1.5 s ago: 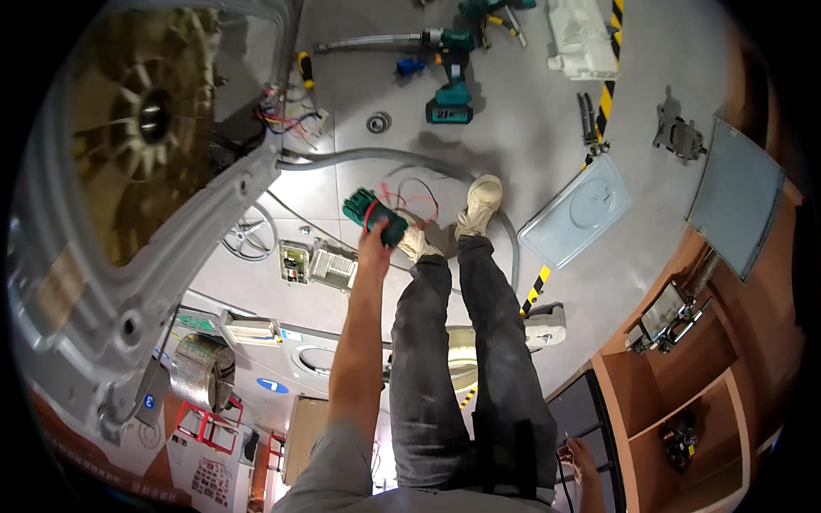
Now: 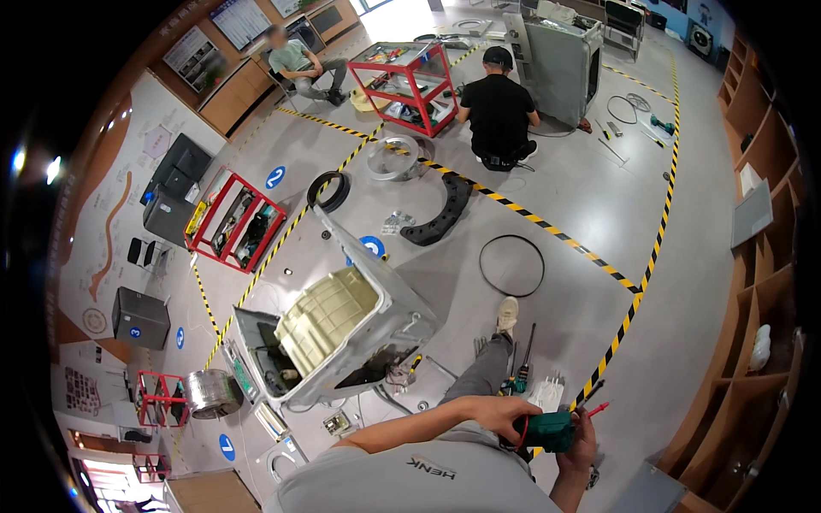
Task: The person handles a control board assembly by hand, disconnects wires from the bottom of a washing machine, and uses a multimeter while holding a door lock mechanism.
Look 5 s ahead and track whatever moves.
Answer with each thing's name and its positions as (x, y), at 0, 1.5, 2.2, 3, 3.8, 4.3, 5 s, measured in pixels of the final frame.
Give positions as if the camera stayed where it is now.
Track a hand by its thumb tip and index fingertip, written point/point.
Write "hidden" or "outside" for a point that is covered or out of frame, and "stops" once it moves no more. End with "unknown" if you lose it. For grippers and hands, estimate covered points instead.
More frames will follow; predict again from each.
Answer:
green multimeter: (548, 431) (632, 104) (608, 58) (594, 56) (588, 64) (588, 62) (598, 60)
red and black test probes: (588, 416) (639, 112) (624, 65) (603, 87) (595, 90) (595, 89) (602, 69)
left hand: (519, 443)/(533, 429) (623, 102)/(627, 104) (601, 55)/(603, 61) (591, 52)/(594, 61) (583, 60)/(586, 68) (584, 57)/(587, 66) (593, 57)/(596, 64)
right hand: (589, 414)/(581, 407) (640, 110)/(636, 114) (621, 64)/(621, 68) (617, 74)/(617, 80) (607, 79)/(608, 83) (605, 78)/(607, 84) (602, 68)/(601, 72)

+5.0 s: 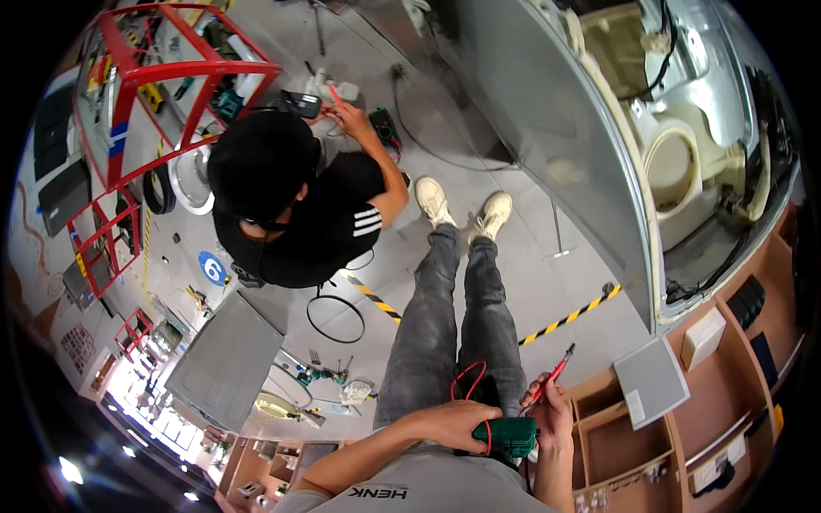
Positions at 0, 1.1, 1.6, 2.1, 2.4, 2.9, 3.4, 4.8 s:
green multimeter: (508, 436) (484, 469) (518, 512) (565, 507) outside outside outside (678, 462)
red and black test probes: (553, 376) (562, 440) (587, 461) (583, 450) (596, 462) (619, 484) (644, 506) hidden
left hand: (484, 447)/(496, 426) (459, 490)/(479, 456) outside/(513, 503) outside/(560, 499) outside/(561, 512) outside outside (661, 498)/(686, 451)
right hand: (553, 381)/(539, 379) (557, 444)/(542, 435) (581, 468)/(577, 458) (577, 463)/(580, 447) (566, 478)/(589, 469) (594, 484)/(595, 480) (647, 512)/(654, 497) (666, 478)/(668, 437)

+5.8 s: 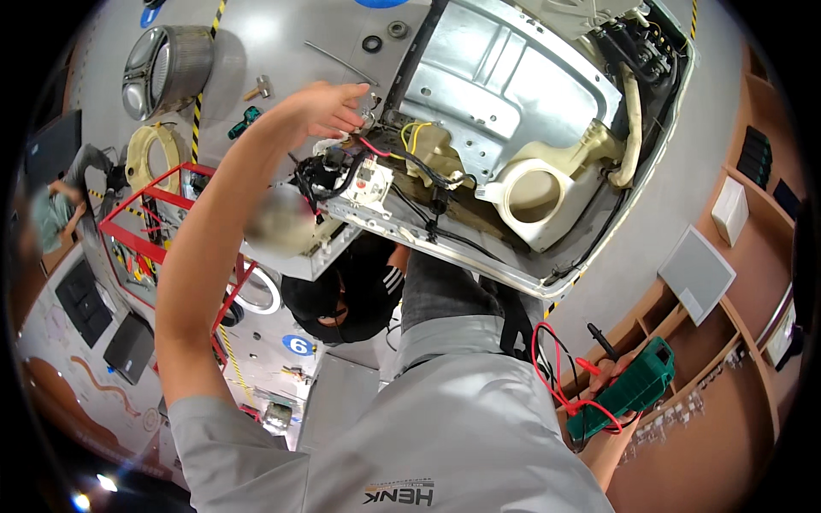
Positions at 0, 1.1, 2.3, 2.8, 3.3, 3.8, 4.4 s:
green multimeter: (629, 387) (623, 368) (617, 371) (616, 372) (618, 379) (624, 380) (626, 377)
red and black test probes: (603, 351) (589, 322) (587, 323) (583, 324) (588, 329) (593, 334) (597, 334)
thin metal rod: (369, 110) (359, 80) (338, 88) (323, 90) (323, 94) hidden hidden
left hand: (369, 88)/(354, 107) (353, 81)/(371, 70) (329, 88)/(347, 81) (318, 85)/(317, 72) (298, 84)/(310, 86) (308, 139)/(300, 122) (345, 201)/(333, 177)
right hand: (631, 402)/(620, 377) (621, 399)/(618, 347) (621, 390)/(611, 358) (617, 373)/(609, 360) (615, 408)/(612, 358) (617, 405)/(614, 357) (624, 401)/(614, 358)

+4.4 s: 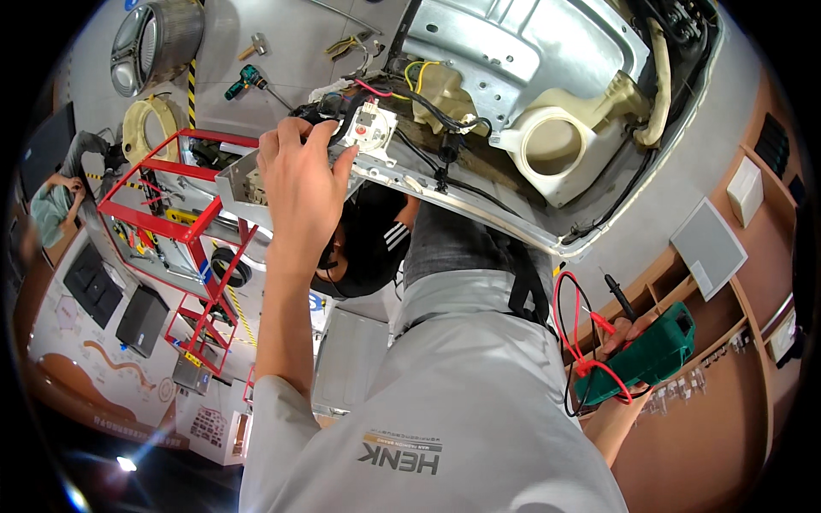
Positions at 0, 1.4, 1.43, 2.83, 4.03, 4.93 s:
green multimeter: (645, 354) (656, 361) (658, 364) (653, 357) (642, 356) (653, 372)
red and black test probes: (618, 304) (632, 313) (635, 317) (632, 325) (618, 312) (648, 344)
left hand: (345, 151)/(330, 126) (406, 190)/(370, 171) (409, 185)/(373, 165) (426, 167)/(381, 146) (404, 171)/(381, 155) (532, 244)/(530, 240)
right hand: (642, 379)/(634, 332) (653, 391)/(653, 339) (654, 393)/(655, 341) (650, 387)/(644, 340) (638, 394)/(630, 330) (652, 386)/(649, 353)

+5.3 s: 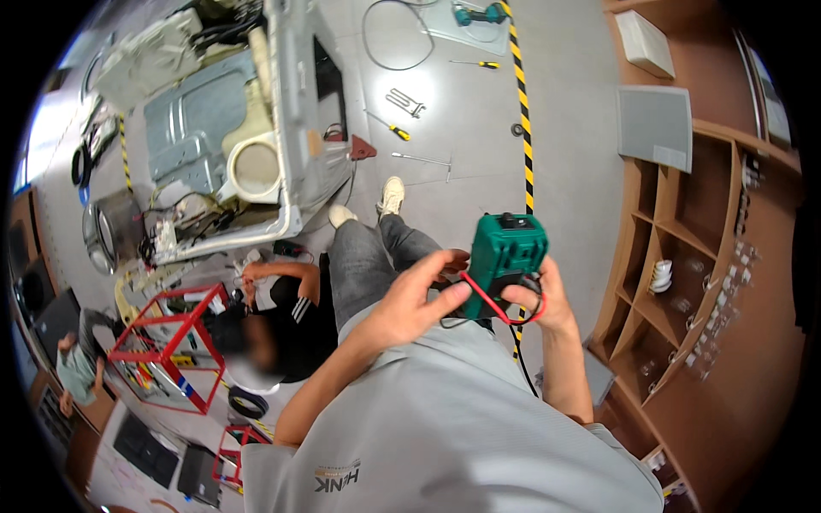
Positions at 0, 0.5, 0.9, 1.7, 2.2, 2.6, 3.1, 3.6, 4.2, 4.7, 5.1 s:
green multimeter: (503, 263) (519, 311) (531, 288) (633, 155) outside outside hidden hidden hidden hidden hidden
red and black test probes: (491, 297) (536, 348) (582, 315) (667, 204) outside outside hidden hidden hidden hidden hidden
left hand: (467, 293)/(465, 256) (506, 356)/(510, 312) (530, 322)/(530, 288) (639, 182)/(630, 154) outside outside unknown
right hand: (501, 295)/(502, 247) (508, 342)/(525, 308) (565, 320)/(572, 317) (667, 203)/(665, 201) outside/(632, 1) outside unknown

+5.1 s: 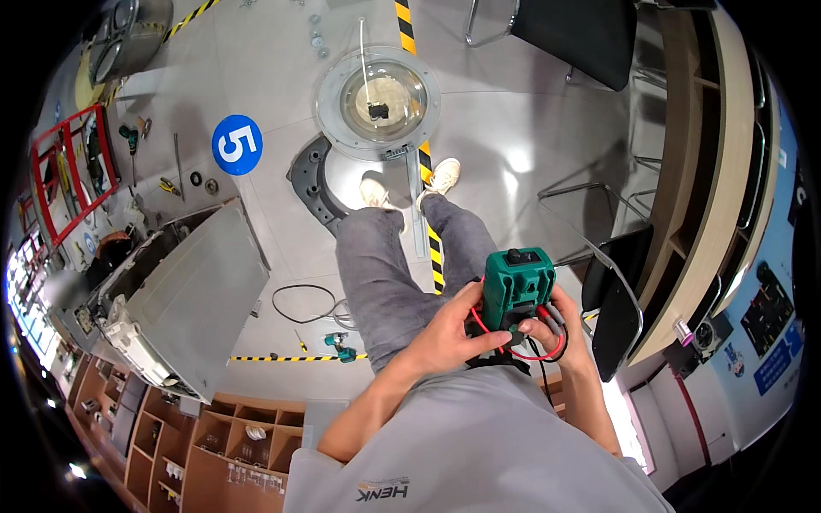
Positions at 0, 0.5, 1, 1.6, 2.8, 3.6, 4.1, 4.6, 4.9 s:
green multimeter: (516, 290) (467, 210) (457, 154) (473, 150) (450, 157) (412, 160) stops
red and black test probes: (548, 317) (489, 228) (445, 140) (458, 133) (434, 139) (434, 149) stops
black door lock with white pull strap: (378, 112) (378, 112) (379, 113) (353, 103) (325, 97) (319, 101) (326, 101) (332, 103) (334, 104)
left hand: (509, 339)/(506, 290) (403, 219)/(411, 189) (393, 116)/(361, 98) (352, 104)/(361, 88) (314, 99)/(337, 84) (310, 99)/(328, 89) (316, 100)/(339, 89) (320, 104)/(345, 90) (324, 104)/(346, 90)
right hand: (520, 323)/(521, 288) (466, 226)/(478, 207) (453, 165)/(458, 149) (476, 145)/(467, 142) (440, 153)/(437, 146) (428, 167)/(423, 149) (426, 169)/(427, 154) stops

